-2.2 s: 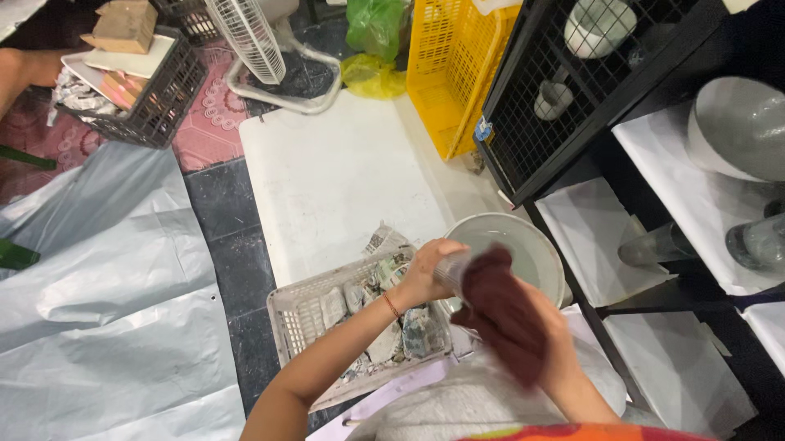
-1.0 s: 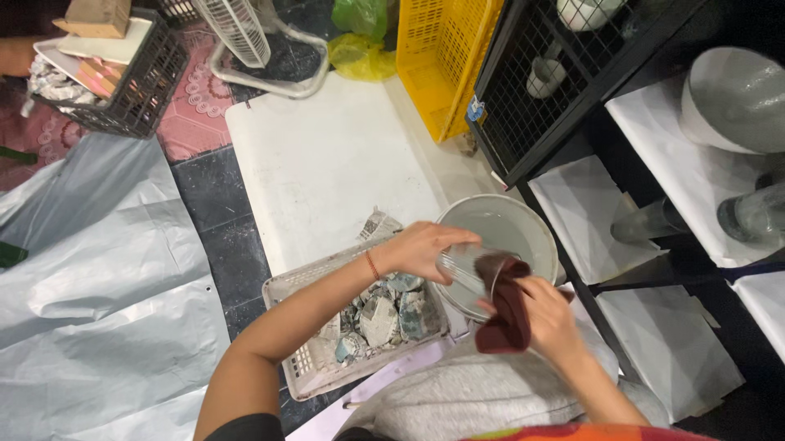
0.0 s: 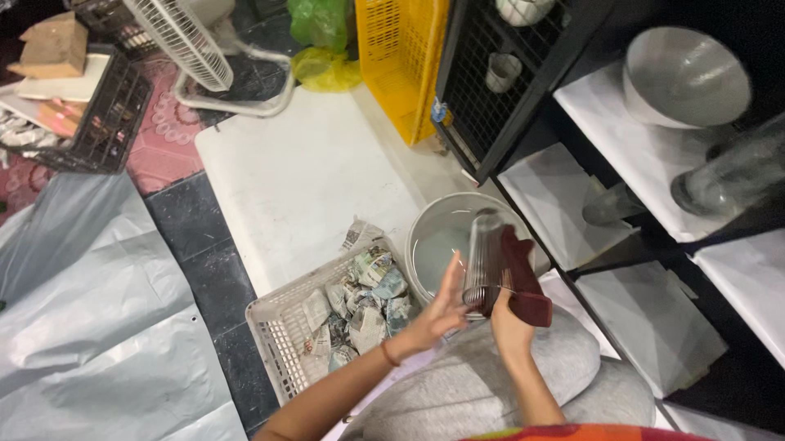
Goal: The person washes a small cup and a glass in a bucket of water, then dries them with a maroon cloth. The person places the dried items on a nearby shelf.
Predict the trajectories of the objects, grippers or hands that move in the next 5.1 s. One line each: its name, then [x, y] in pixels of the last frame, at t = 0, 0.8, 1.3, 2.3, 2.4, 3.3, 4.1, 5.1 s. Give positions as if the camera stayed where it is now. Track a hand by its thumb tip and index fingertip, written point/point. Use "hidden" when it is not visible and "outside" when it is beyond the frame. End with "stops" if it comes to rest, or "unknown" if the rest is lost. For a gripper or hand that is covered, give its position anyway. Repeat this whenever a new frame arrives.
ribbed clear glass cup: [487, 262] [604, 364] outside outside outside outside outside outside
maroon cloth: [520, 279] [689, 354] outside outside outside outside outside [733, 274]
left hand: [469, 311]/[457, 250] [614, 362]/[639, 351] outside outside outside outside outside [705, 199]/[727, 165]
right hand: [505, 275]/[507, 260] [685, 343]/[664, 341] outside outside outside outside outside outside

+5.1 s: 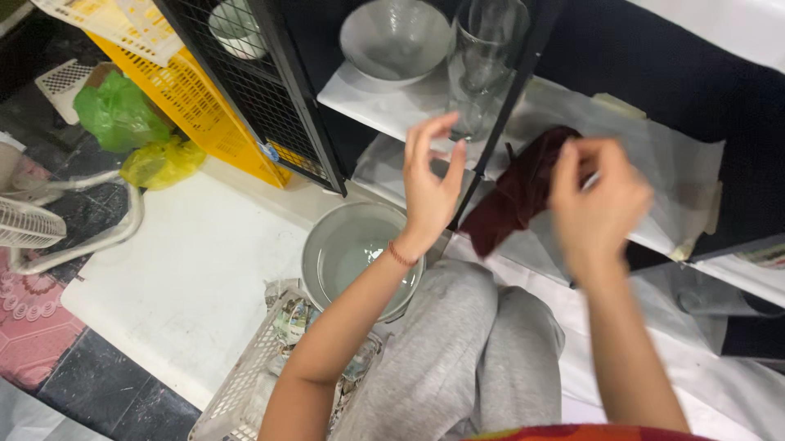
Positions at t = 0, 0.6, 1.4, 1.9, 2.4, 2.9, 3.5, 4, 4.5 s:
maroon cloth: [521, 190] [515, 223] stops
tall smooth clear glass: hidden hidden [456, 170] [449, 164] [432, 174] [370, 244] [347, 252] [355, 255] [368, 266]
left hand: [462, 148]/[456, 117] [454, 133]/[423, 71] [456, 182]/[457, 153] [451, 175]/[456, 150] [424, 200]/[432, 189] [361, 261]/[362, 254] [342, 265]/[334, 252] [361, 255]/[356, 263] [365, 277]/[366, 274]
right hand: [569, 155]/[575, 159] [487, 122]/[483, 86] [437, 212]/[441, 174] [446, 210]/[449, 171] [440, 219]/[437, 185] [367, 261]/[379, 253] [353, 266]/[355, 263] [357, 270]/[351, 265] [374, 261]/[380, 263]

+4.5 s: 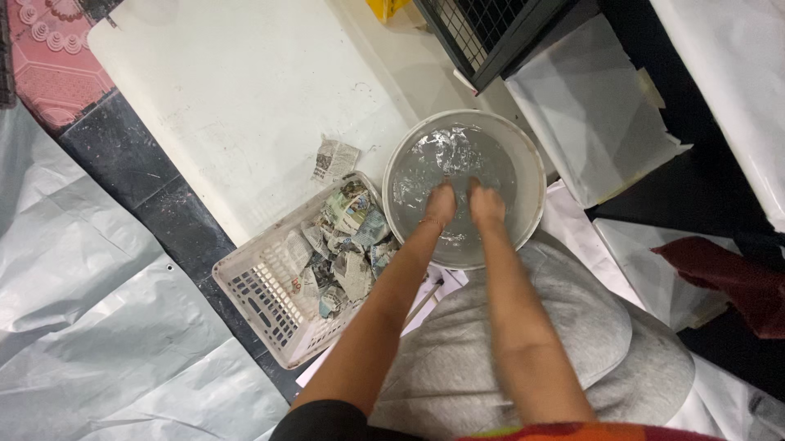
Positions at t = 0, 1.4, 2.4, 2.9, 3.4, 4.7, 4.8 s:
tall smooth clear glass: [459, 186] [462, 188] [442, 183] [433, 184] [431, 180] [440, 181] [442, 190]
left hand: [449, 196]/[450, 192] [453, 196]/[452, 189] [412, 158]/[425, 162] [422, 160]/[434, 165] [423, 161]/[432, 166] [427, 160]/[439, 163] [430, 161]/[439, 163]
right hand: [471, 186]/[474, 189] [471, 198]/[470, 193] [453, 179]/[448, 177] [426, 198]/[421, 186] [430, 193]/[421, 182] [423, 193]/[427, 180] [421, 206]/[428, 181]

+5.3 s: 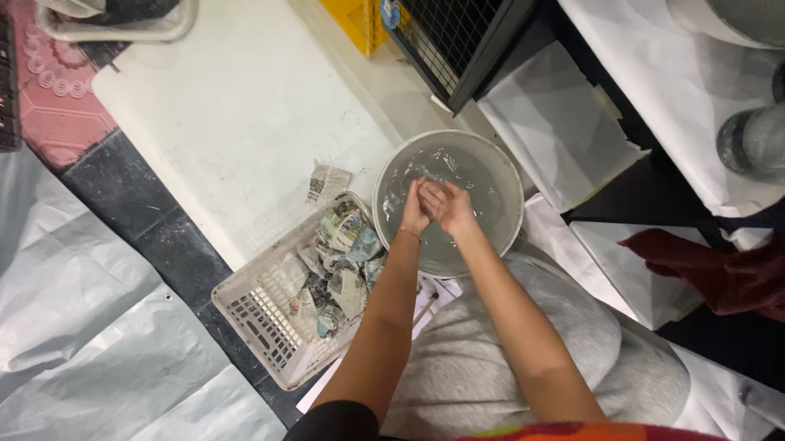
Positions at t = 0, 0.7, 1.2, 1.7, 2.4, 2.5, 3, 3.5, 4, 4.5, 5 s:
tall smooth clear glass: [435, 196] [438, 189] [441, 192] [436, 175] [431, 187] [429, 192] [438, 195] [429, 170] [438, 166] [447, 177] [459, 184]
left hand: [418, 175]/[428, 175] [421, 172]/[436, 170] [430, 165]/[444, 168] [424, 164]/[440, 161] [403, 166]/[409, 169] [403, 171]/[409, 179] [412, 175]/[423, 174] [422, 156]/[416, 149] [434, 161]/[414, 134] [444, 182]/[410, 146] [455, 188]/[432, 146]
right hand: [444, 186]/[431, 181] [458, 164]/[434, 171] [409, 204]/[422, 177] [448, 172]/[441, 160] [461, 166]/[447, 188] [457, 174]/[440, 188] [474, 169]/[438, 178] [470, 161]/[458, 179] [462, 183]/[482, 167] [464, 200]/[492, 168] [503, 210]/[488, 199]

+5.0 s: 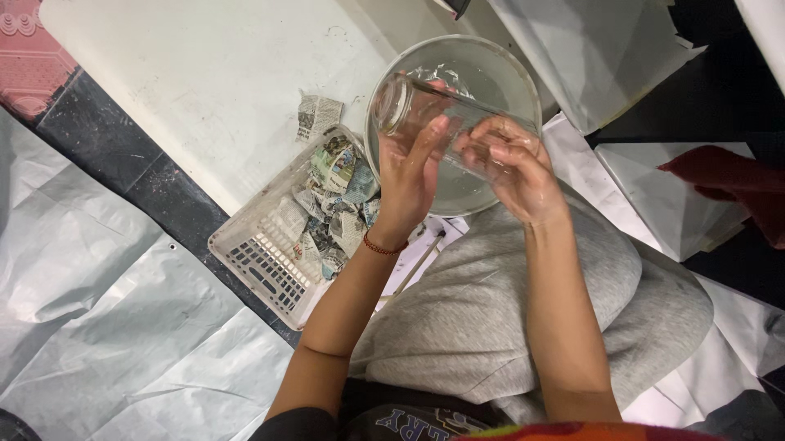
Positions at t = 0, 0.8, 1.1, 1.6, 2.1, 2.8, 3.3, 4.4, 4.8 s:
tall smooth clear glass: [444, 123] [448, 129] [446, 127] [446, 125] [448, 127] [446, 123] [438, 135] [420, 146] [426, 125]
left hand: [439, 127]/[411, 77] [439, 126]/[415, 80] [442, 129]/[410, 80] [442, 124]/[413, 78] [436, 123]/[409, 77] [428, 117]/[404, 74] [425, 127]/[401, 86] [413, 142]/[377, 107] [432, 128]/[385, 103]
right hand: [495, 150]/[479, 137] [497, 148]/[481, 138] [496, 144]/[482, 124] [496, 145]/[480, 117] [489, 146]/[473, 117] [481, 144]/[463, 115] [479, 151]/[460, 125] [472, 148]/[455, 132] [470, 116]/[462, 123]

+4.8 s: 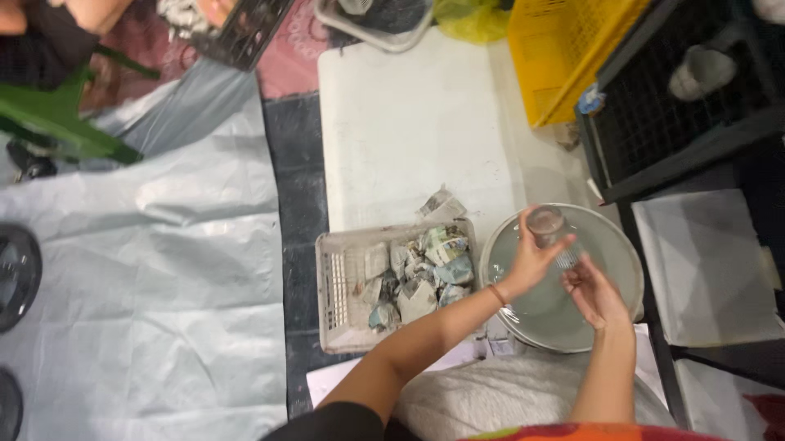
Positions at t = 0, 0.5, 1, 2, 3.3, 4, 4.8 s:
maroon cloth: [770, 414] [770, 414] [770, 414] [770, 414] outside [733, 313] [577, 301]
tall smooth clear glass: [556, 240] [526, 264] [536, 261] [577, 220] [613, 263] hidden hidden
left hand: [570, 240]/[542, 206] [536, 245]/[499, 239] [539, 247]/[520, 243] [584, 236]/[576, 205] [612, 242]/[625, 250] [588, 266]/[600, 254] [609, 303]/[631, 281]
right hand: [589, 256]/[578, 259] [553, 267]/[538, 271] [560, 264]/[542, 261] [596, 251]/[583, 259] outside outside [563, 354]/[613, 329]

